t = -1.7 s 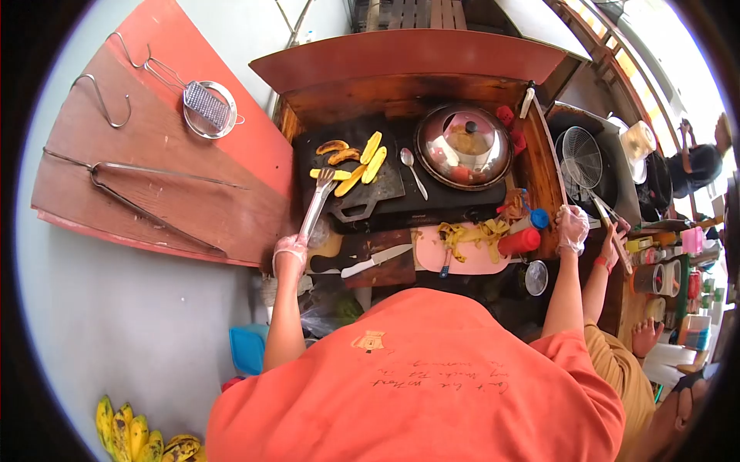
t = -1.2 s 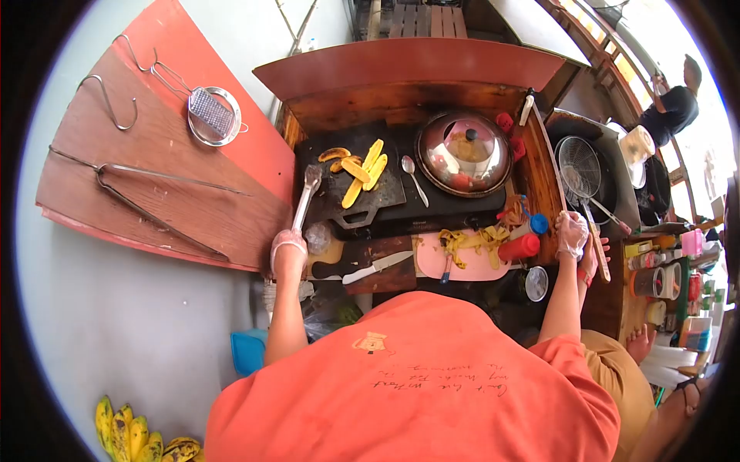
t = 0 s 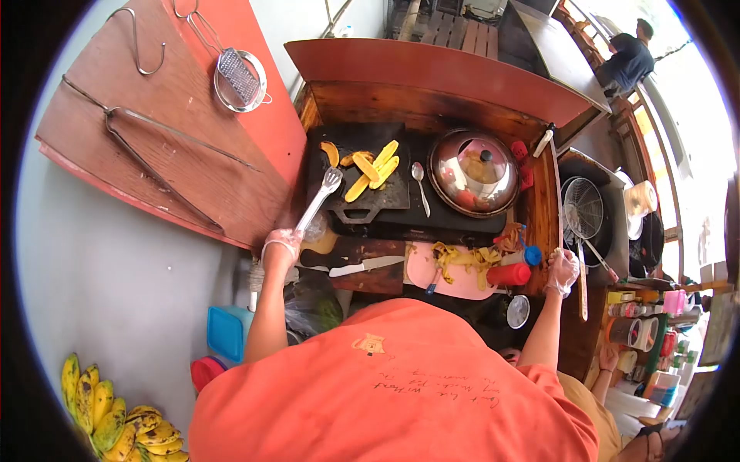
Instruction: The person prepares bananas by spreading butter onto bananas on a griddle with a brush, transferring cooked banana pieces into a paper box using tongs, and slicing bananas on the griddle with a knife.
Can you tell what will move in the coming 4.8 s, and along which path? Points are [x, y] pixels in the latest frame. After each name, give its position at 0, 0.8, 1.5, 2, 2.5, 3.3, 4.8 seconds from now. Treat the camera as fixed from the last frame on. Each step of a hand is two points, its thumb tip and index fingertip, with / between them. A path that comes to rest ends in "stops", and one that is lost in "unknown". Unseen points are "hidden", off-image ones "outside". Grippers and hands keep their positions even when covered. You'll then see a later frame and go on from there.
metal tongs with red handle: [316, 204] [329, 155] [309, 185] [341, 168] [329, 169] [455, 255] [467, 254]
white-handled knife: [368, 264] [368, 264] [368, 264] [368, 264] [368, 264] [369, 261] [319, 159]
browned banana slice: [355, 157] [357, 129] [362, 146] [370, 145] [356, 144] stops
left hand: [300, 232]/[295, 239] [309, 183]/[308, 176] [302, 206]/[304, 220] [332, 184]/[331, 195] [321, 193]/[322, 197] [364, 272]/[364, 259] [316, 175]/[316, 158]
right hand: [559, 250]/[557, 251] [560, 250]/[557, 252] [559, 251]/[557, 252] [559, 252]/[558, 252] [558, 252]/[557, 251] [438, 262]/[432, 261] [450, 260]/[451, 263]

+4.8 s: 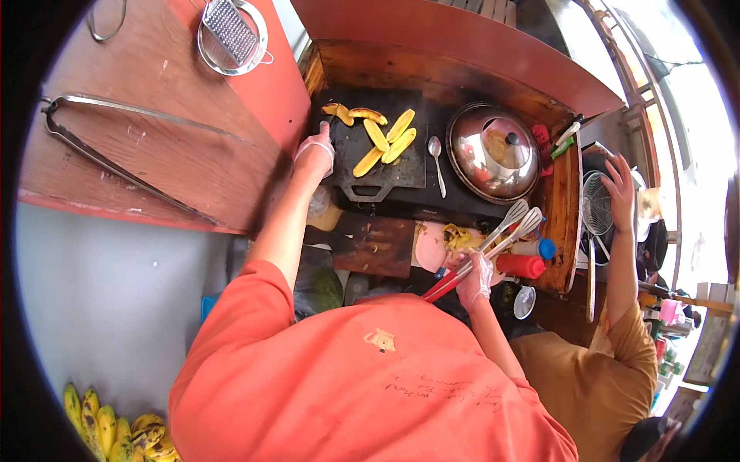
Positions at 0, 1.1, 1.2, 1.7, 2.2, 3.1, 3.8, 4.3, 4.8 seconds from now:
metal tongs with red handle: [488, 247] [487, 248] [489, 248] [492, 251] [496, 256] [499, 256] [495, 262] [506, 268] [506, 267]
white-handled knife: [325, 127] [334, 137] [333, 143] [335, 136] [348, 121] [350, 124] [351, 122] [366, 215] [387, 235]
left hand: [321, 146]/[322, 125] [326, 161]/[326, 137] [325, 161]/[323, 142] [339, 145]/[339, 146] [349, 124]/[345, 125] [337, 133]/[339, 129] [339, 130]/[338, 123] [338, 232]/[351, 223] [373, 244]/[378, 231]
right hand: [470, 251]/[470, 255] [471, 253]/[470, 255] [472, 252]/[472, 255] [476, 254]/[476, 258] [480, 258]/[478, 257] [484, 258]/[480, 256] [480, 263]/[477, 262] [491, 266]/[483, 267] [493, 263]/[481, 270]

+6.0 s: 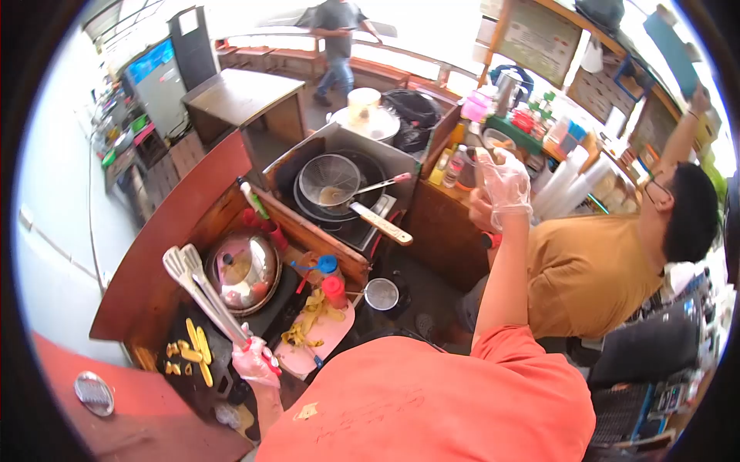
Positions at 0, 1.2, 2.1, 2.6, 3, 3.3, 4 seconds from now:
metal tongs with red handle: [220, 310] [206, 415] [185, 394] [178, 394] [185, 406] [191, 407] [189, 396]
brown paper box: hidden hidden [498, 81] [512, 94] [511, 102] [516, 107] [522, 138]
left hand: [260, 342]/[245, 325] [218, 427]/[229, 433] [191, 402]/[201, 405] [191, 407]/[194, 409] [199, 424]/[187, 424] [211, 427]/[201, 430] [209, 413]/[205, 413]
right hand: [495, 155]/[508, 146] [476, 113]/[475, 124] [472, 102]/[469, 109] [489, 115]/[485, 120] [499, 115]/[494, 119] [500, 119]/[495, 122] [549, 150]/[542, 145]

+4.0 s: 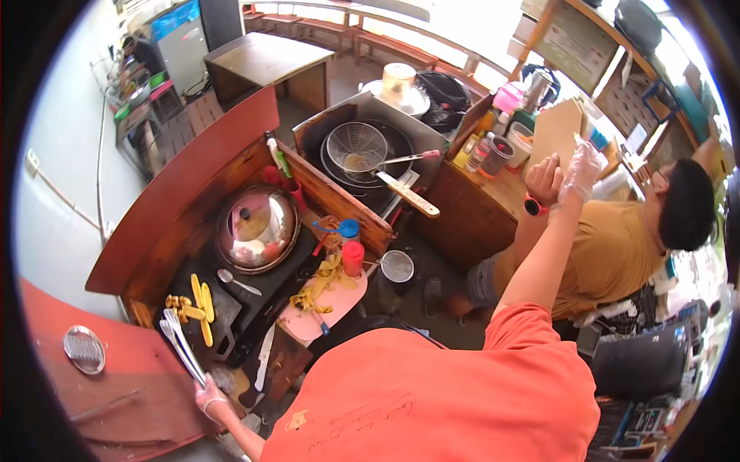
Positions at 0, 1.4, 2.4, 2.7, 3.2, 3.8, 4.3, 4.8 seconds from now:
metal tongs with red handle: [187, 356] [176, 359] [204, 376] [189, 356] [187, 355] [205, 365] [171, 339] [178, 339]
brown paper box: [558, 133] [555, 121] [304, 352] [290, 354] [263, 346] [211, 329] [216, 319] [218, 313]
small cooked banana piece: [185, 325] [185, 325] [185, 325] [181, 324] [176, 321] [224, 316] [225, 307] [228, 300]
left hand: [207, 375]/[202, 376] [198, 377]/[188, 378] [213, 392]/[226, 401] [197, 366]/[209, 376] [196, 367]/[206, 374] [213, 392]/[205, 388] [180, 354]/[186, 354] [184, 352]/[192, 359]
right hand: [581, 148]/[576, 143] [562, 116]/[561, 124] [362, 351]/[339, 358] [341, 350]/[323, 357] [304, 329]/[289, 340] [231, 311]/[227, 319] [244, 301]/[239, 309] [246, 296]/[239, 304]

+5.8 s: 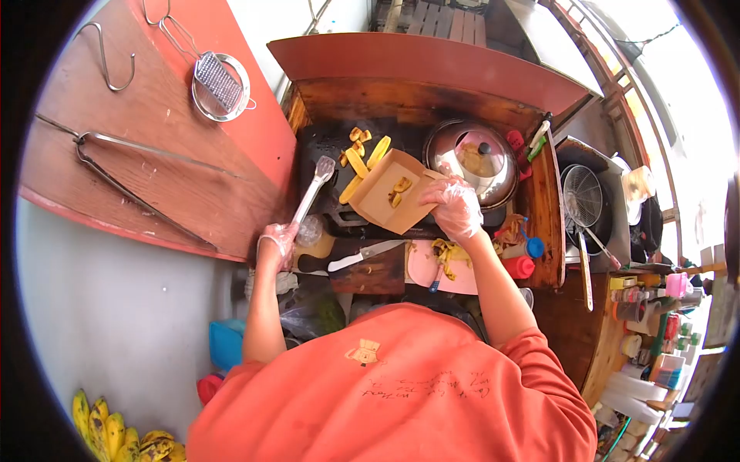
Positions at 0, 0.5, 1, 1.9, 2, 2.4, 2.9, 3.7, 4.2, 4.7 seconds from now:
metal tongs with red handle: [308, 200] [318, 185] [318, 162] [334, 170] [344, 190] [339, 186] [359, 183] [386, 182] [328, 205] [308, 170]
brown paper box: [394, 193] [400, 200] [401, 199] [403, 197] [404, 198] [404, 202] [416, 220] [483, 278] [485, 282] [476, 289]
left hand: [299, 220]/[296, 234] [304, 217]/[305, 224] [308, 179]/[308, 189] [315, 195]/[309, 189] [315, 217]/[310, 199] [356, 230]/[342, 240] [370, 230]/[366, 233] [396, 221]/[385, 216] [318, 220]/[316, 231] [301, 195]/[294, 199]
right hand: [436, 204]/[426, 203] [439, 213]/[431, 212] [439, 216]/[430, 213] [444, 214]/[433, 210] [444, 214]/[432, 210] [446, 222]/[434, 218] [458, 253]/[443, 245] [508, 266]/[495, 263] [515, 270]/[495, 259] [507, 275]/[487, 263]

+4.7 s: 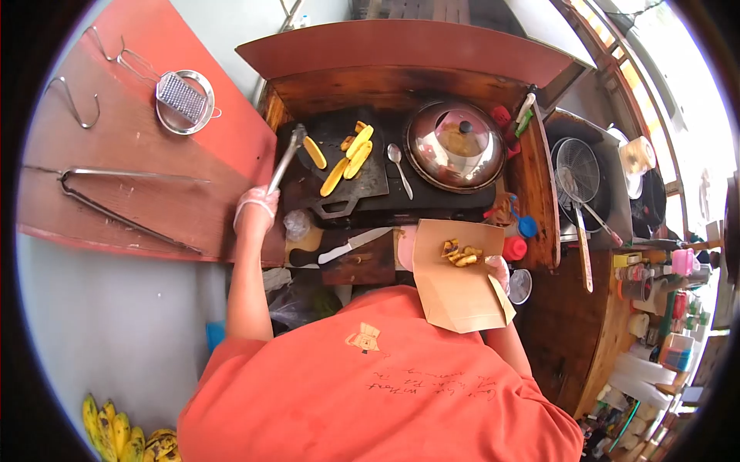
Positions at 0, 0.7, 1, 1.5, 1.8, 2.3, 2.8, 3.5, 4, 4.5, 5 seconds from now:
metal tongs with red handle: [282, 167] [292, 173] [280, 221] [300, 220] [280, 186] [317, 232] [345, 189] [279, 192] [289, 213] [358, 192] [359, 168]
brown paper box: [460, 275] [461, 279] [462, 281] [462, 285] [462, 284] [475, 282] [478, 288] [474, 288] [470, 286] [471, 285] [466, 278]
yellow banana slice: [334, 177] [334, 177] [334, 177] [320, 183] [292, 160] [309, 184] stops
yellow banana slice: [360, 141] [360, 141] [360, 141] [360, 141] [360, 141] [360, 141] [360, 141] [301, 134] [306, 155] stops
yellow banana slice: [358, 159] [358, 159] [358, 159] [358, 159] [358, 159] [358, 159] [365, 148] [300, 148] [322, 163] stops
left hand: [276, 192]/[271, 196] [291, 194]/[289, 207] [269, 243]/[265, 259] [289, 247]/[286, 260] [274, 212]/[269, 215] [308, 260]/[309, 267] [340, 212]/[340, 221] [278, 226]/[271, 216] [270, 246]/[258, 230] [361, 207]/[360, 224] [361, 182]/[363, 195]

